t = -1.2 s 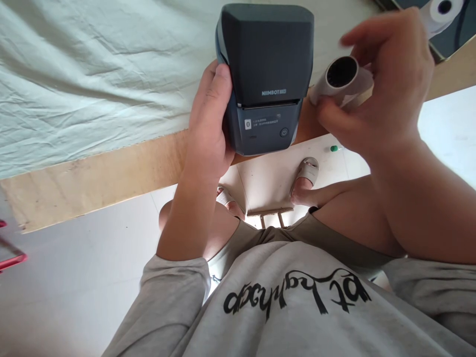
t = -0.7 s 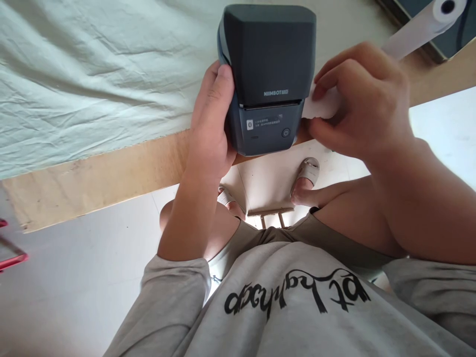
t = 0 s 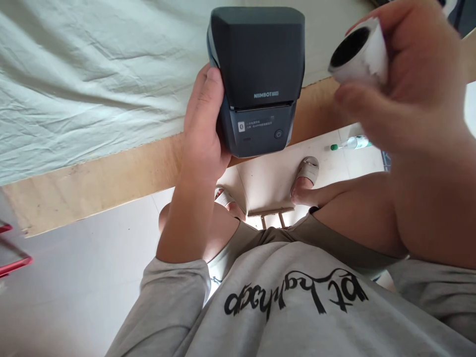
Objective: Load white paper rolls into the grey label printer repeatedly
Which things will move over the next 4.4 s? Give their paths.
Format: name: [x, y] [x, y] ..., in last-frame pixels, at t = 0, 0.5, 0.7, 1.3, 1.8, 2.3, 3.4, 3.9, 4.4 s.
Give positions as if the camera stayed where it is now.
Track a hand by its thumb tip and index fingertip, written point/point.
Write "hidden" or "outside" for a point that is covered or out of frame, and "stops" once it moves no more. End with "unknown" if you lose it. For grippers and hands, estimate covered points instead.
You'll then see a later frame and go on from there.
grey label printer: [257, 83] [258, 79] [253, 90] [258, 96] [261, 95] [263, 96] [259, 90] stops
thin white paper roll with wide black core: [361, 58] [286, 131] [315, 70] [266, 63] [271, 83] [262, 88] [268, 102] stops
left hand: [216, 64]/[242, 71] [211, 58]/[249, 63] [220, 61]/[255, 70] [217, 60]/[259, 68] [202, 37]/[260, 72] [172, 39]/[268, 71] [248, 86]/[243, 44] [257, 121]/[235, 43] [257, 127]/[237, 44]
right hand: [352, 88]/[347, 44] [288, 154]/[271, 112] unknown

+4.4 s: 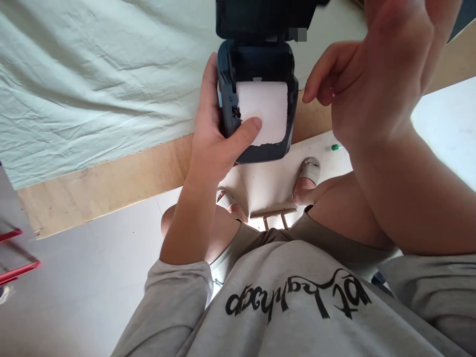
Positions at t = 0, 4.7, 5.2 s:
thin white paper roll with wide black core: [263, 107] [314, 66] [314, 66]
thick white paper roll with narrow core: hidden [400, 29] [344, 48]
left hand: [255, 129]/[234, 54] [226, 79]/[252, 87] [206, 74]/[247, 83]

